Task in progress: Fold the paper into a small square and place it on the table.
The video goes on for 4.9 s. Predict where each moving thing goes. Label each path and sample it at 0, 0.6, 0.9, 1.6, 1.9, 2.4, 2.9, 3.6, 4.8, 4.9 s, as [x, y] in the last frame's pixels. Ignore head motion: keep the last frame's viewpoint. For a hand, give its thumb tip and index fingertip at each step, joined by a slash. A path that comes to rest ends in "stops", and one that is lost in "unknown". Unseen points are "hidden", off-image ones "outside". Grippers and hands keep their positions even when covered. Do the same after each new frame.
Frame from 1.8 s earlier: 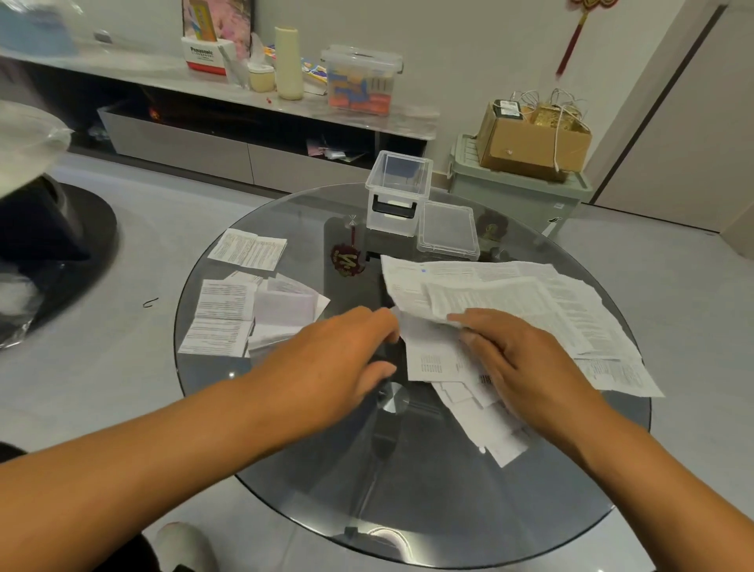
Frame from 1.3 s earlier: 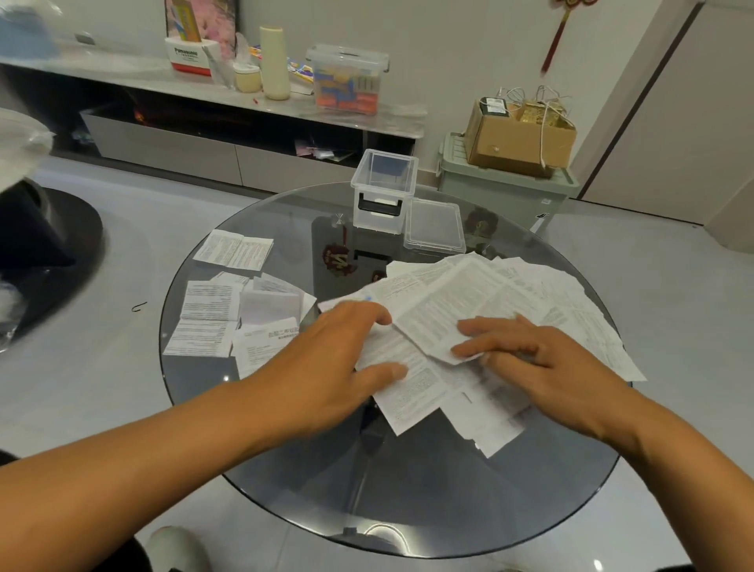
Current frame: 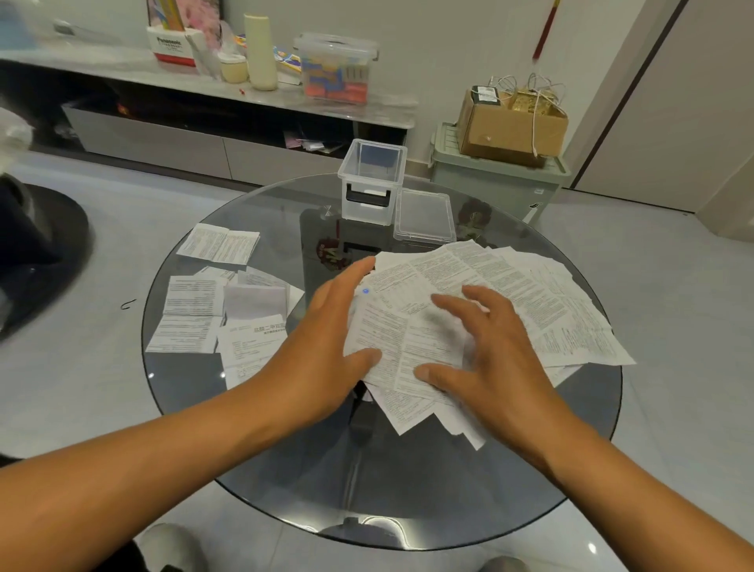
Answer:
small white printed leaflet: [406, 348] [409, 342] [417, 327] [402, 337] [400, 347] [346, 369] [353, 350] [342, 371] [342, 357] [346, 347]
white folded paper slip: [250, 350] [250, 350] [250, 350] [250, 350] [258, 371] [273, 361] [313, 363] hidden hidden hidden
pinkish folded leaflet: [256, 300] [256, 300] [256, 300] [256, 300] [256, 300] [256, 300] [256, 300] [248, 316] [266, 292] [275, 295]
left hand: [383, 350]/[380, 254] [399, 344]/[383, 338] [389, 325]/[383, 255] [389, 331]/[399, 315] [288, 386]/[282, 329] [289, 352]/[267, 373] [327, 360]/[329, 309] [256, 305]/[258, 268] [268, 296]/[275, 268] [276, 297]/[272, 290]
right hand: [413, 372]/[430, 292] [428, 351]/[433, 327] [423, 339]/[433, 285] [414, 338]/[425, 312] [392, 337]/[398, 350] [351, 366]/[357, 370] [345, 343]/[353, 339] [328, 376]/[353, 379] [331, 364]/[344, 358] [335, 348]/[365, 359]

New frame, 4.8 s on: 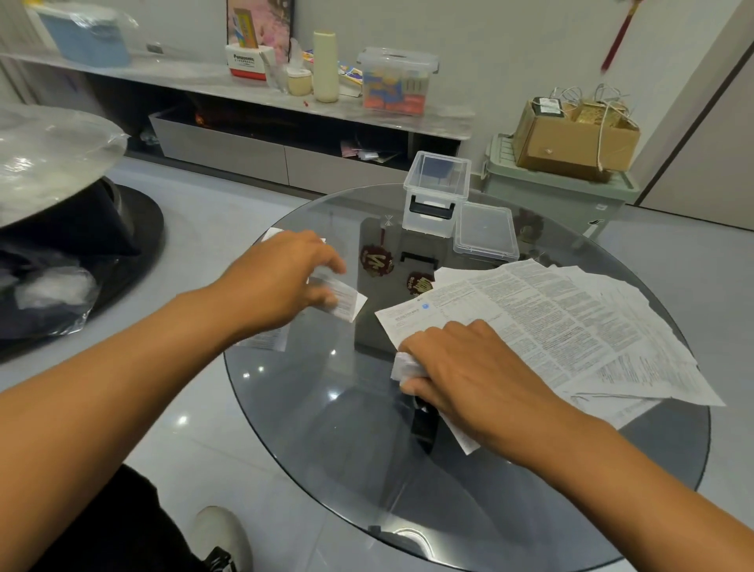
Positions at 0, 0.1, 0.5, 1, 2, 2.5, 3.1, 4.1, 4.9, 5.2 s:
small white printed leaflet: [408, 367] [412, 357] [445, 344] [450, 317] [437, 321] [442, 312] [421, 320] [443, 317] [390, 321] [385, 310]
pinkish folded leaflet: [338, 297] [345, 301] [389, 332] hidden hidden hidden hidden hidden hidden hidden
creased printed leaflet: [266, 337] [266, 337] [266, 337] [266, 337] [359, 290] [392, 309] [399, 318] hidden hidden hidden
small folded paper slips: hidden hidden [295, 288] [295, 288] [295, 288] [295, 288] [295, 288] [304, 293] [353, 320] [355, 316]
left hand: [335, 301]/[343, 274] [341, 302]/[337, 295] [402, 330]/[386, 331] [442, 350]/[432, 331] [349, 293]/[337, 288] [397, 320]/[387, 307] [421, 317]/[451, 306] [309, 303]/[284, 300] [357, 328]/[354, 307] [362, 317]/[358, 291]
right hand: [397, 372]/[409, 368] [402, 357]/[431, 370] [428, 320]/[429, 323] [436, 295]/[451, 294] [434, 297]/[421, 306] [441, 291]/[417, 292] [425, 294]/[402, 300] [425, 308]/[437, 307] [380, 300]/[387, 310] [379, 291]/[383, 294]

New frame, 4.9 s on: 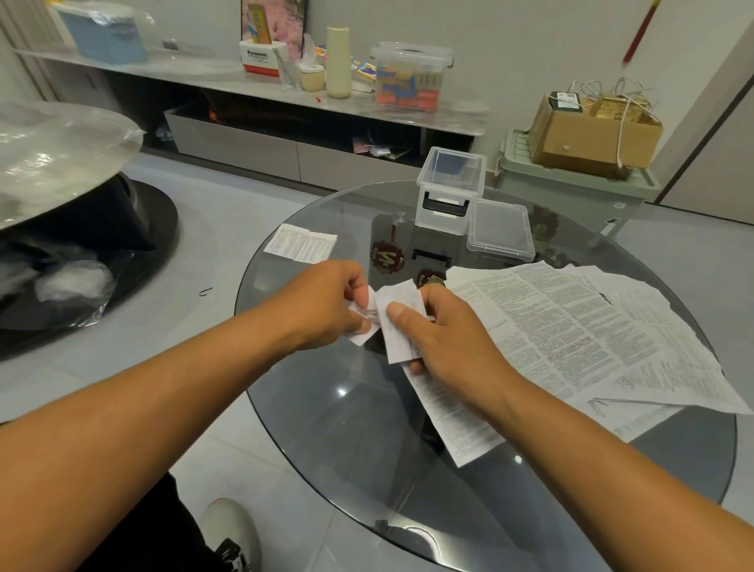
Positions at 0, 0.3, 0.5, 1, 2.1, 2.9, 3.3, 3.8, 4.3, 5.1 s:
small white printed leaflet: [402, 320] [397, 307] [404, 303] [396, 294] [436, 281] [426, 297] [418, 293] [419, 294] [443, 277] [453, 246]
small folded paper slips: [365, 318] [367, 314] [368, 280] [385, 259] hidden hidden hidden hidden hidden hidden
small creased printed slip: [300, 244] [300, 244] [300, 244] [300, 244] [300, 244] [306, 243] [311, 243] [353, 262] [355, 282] hidden
left hand: [368, 325]/[366, 304] [373, 315]/[370, 288] [364, 289]/[362, 265] [377, 260]/[393, 264] [426, 270]/[426, 240] [308, 248]/[265, 245] [310, 258]/[284, 238] [360, 260]/[336, 273] [360, 279]/[342, 279] [433, 235]/[437, 265]
right hand: [393, 298]/[399, 308] [392, 288]/[396, 292] [396, 285]/[399, 293] [392, 302]/[403, 308] [437, 265]/[458, 241] [412, 304]/[435, 304] [397, 299]/[421, 298] [397, 299]/[420, 297] [441, 242]/[430, 265] [442, 249]/[433, 255]

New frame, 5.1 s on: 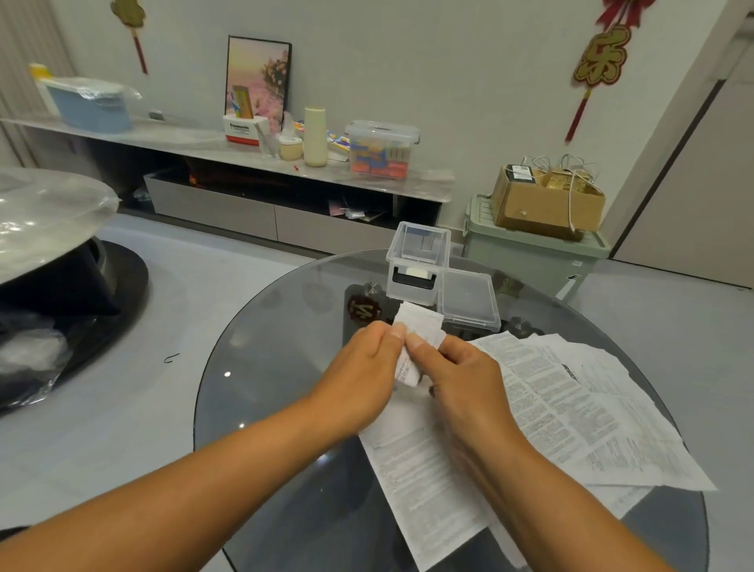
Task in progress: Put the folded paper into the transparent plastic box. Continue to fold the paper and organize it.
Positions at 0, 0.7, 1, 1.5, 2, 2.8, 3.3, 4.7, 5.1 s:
small white printed leaflet: [416, 340] [462, 290] [377, 232] [332, 315] [339, 307] stops
transparent plastic box: [418, 262] [413, 263] [363, 295] [356, 311] [357, 295] [362, 291] [355, 293] stops
large printed sheet with blue dot: [459, 454] [459, 454] [459, 454] [459, 454] [459, 454] [459, 454] [463, 448] [467, 417] [474, 417]
left hand: [400, 319]/[405, 348] [420, 276]/[403, 277] [338, 303]/[326, 298] [327, 310]/[321, 258] [330, 306]/[327, 267] [367, 324]/[368, 263] [424, 428]/[402, 347] [418, 414]/[419, 382] [432, 473]/[449, 392]
right hand: [409, 333]/[401, 337] [467, 283]/[458, 279] [377, 228]/[373, 227] [315, 293]/[325, 304] [333, 272]/[338, 287] [410, 249]/[403, 263] [447, 375]/[437, 372] [512, 437]/[550, 368] [500, 449]/[522, 398]

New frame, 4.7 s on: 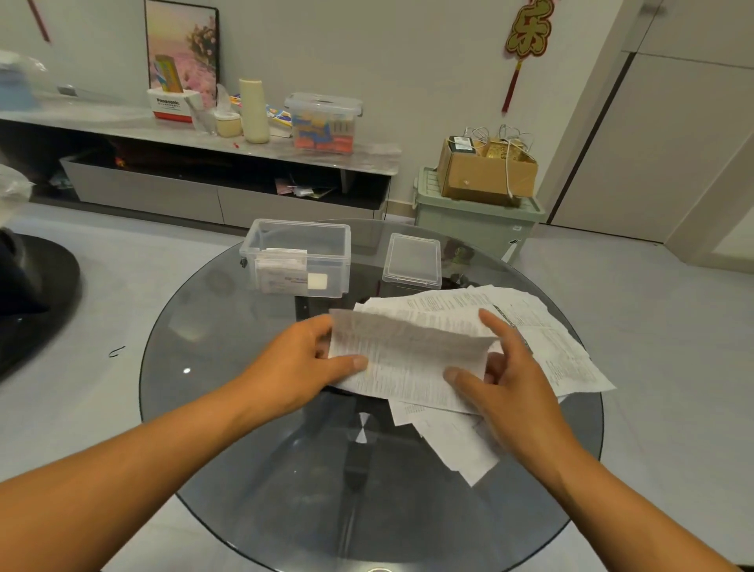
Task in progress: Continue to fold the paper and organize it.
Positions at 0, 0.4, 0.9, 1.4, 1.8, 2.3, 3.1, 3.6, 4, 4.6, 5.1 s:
large printed sheet with blue dot: [409, 360] [416, 359] [410, 352] [405, 364] [410, 350] [409, 347] [368, 354] [353, 368] [356, 367] [355, 355] [273, 312]
small white paper sheet: hidden hidden hidden hidden hidden hidden [473, 336] [473, 336] [473, 336] [463, 339] [380, 361]
left hand: [364, 360]/[363, 332] [377, 408]/[390, 337] [373, 397]/[398, 331] [365, 367]/[348, 372] [360, 367]/[382, 325] [347, 372]/[396, 375] [346, 357]/[355, 353] [338, 331]/[354, 319] [354, 374]/[356, 350] [330, 367]/[354, 332] [281, 336]/[299, 315]
right hand: [446, 370]/[477, 307] [438, 381]/[456, 337] [448, 361]/[437, 367] [453, 368]/[466, 391] [454, 343]/[470, 368] [433, 345]/[441, 289] [406, 364]/[378, 338] [357, 364]/[365, 333] [377, 358]/[369, 341] [387, 390]/[408, 320] [389, 402]/[356, 384]

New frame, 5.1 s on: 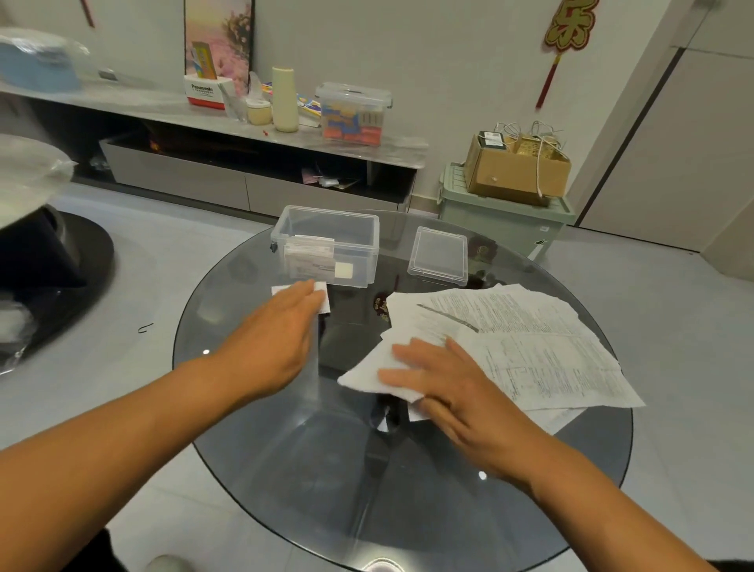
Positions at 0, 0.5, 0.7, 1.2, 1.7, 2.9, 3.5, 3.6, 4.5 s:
small white paper sheet: [406, 351] [413, 351] [416, 353] [422, 357] [416, 353] [406, 358] [359, 341] [337, 334] [355, 315]
large white printed sheet: [530, 346] [530, 346] [530, 346] [530, 346] [530, 346] [530, 346] [530, 346] [530, 346] [477, 346]
left hand: [306, 322]/[325, 302] [349, 406]/[404, 327] [390, 377]/[394, 304] [403, 378]/[418, 340] [416, 388]/[416, 346] [415, 377]/[408, 331] [346, 336]/[356, 320] [320, 329]/[330, 316] [414, 418]/[440, 312]
right hand: [412, 394]/[379, 373] [428, 375]/[418, 371] [435, 364]/[440, 347] [420, 381]/[435, 343] [431, 353]/[434, 363] [413, 357]/[425, 338] [421, 358]/[424, 347] [396, 387]/[412, 351] [463, 411]/[441, 417]

